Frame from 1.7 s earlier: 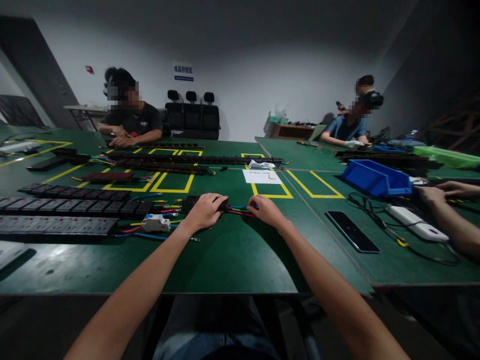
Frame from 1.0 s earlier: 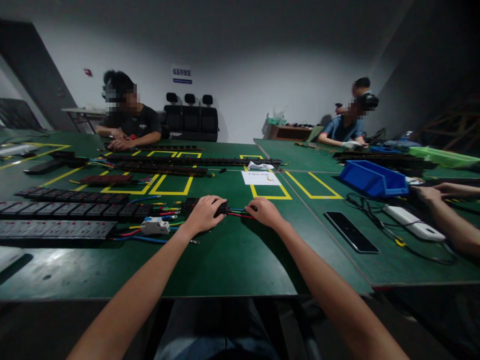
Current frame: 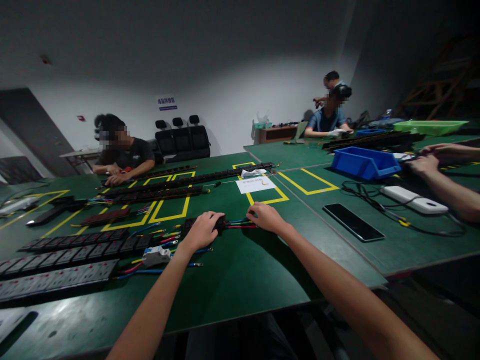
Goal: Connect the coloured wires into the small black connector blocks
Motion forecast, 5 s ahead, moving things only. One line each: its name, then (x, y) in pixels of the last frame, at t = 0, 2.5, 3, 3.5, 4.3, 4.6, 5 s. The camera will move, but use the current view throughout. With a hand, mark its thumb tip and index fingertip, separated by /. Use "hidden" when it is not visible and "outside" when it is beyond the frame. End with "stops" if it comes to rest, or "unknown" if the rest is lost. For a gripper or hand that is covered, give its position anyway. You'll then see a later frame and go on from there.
black socket block with coloured wires: (203, 226) (101, 225) stops
dark red socket block with coloured wires: (106, 217) (114, 205) (127, 189) (165, 221) (189, 230) stops
left hand: (214, 228)/(225, 215) (129, 214)/(130, 208) (143, 196)/(149, 186) (200, 229)/(203, 217) (224, 233)/(219, 215) stops
right hand: (248, 215)/(249, 217) (249, 215)/(248, 217) (249, 214)/(246, 215) (249, 212)/(246, 212) (239, 214)/(238, 218) (236, 218)/(241, 219) (237, 219)/(242, 221)

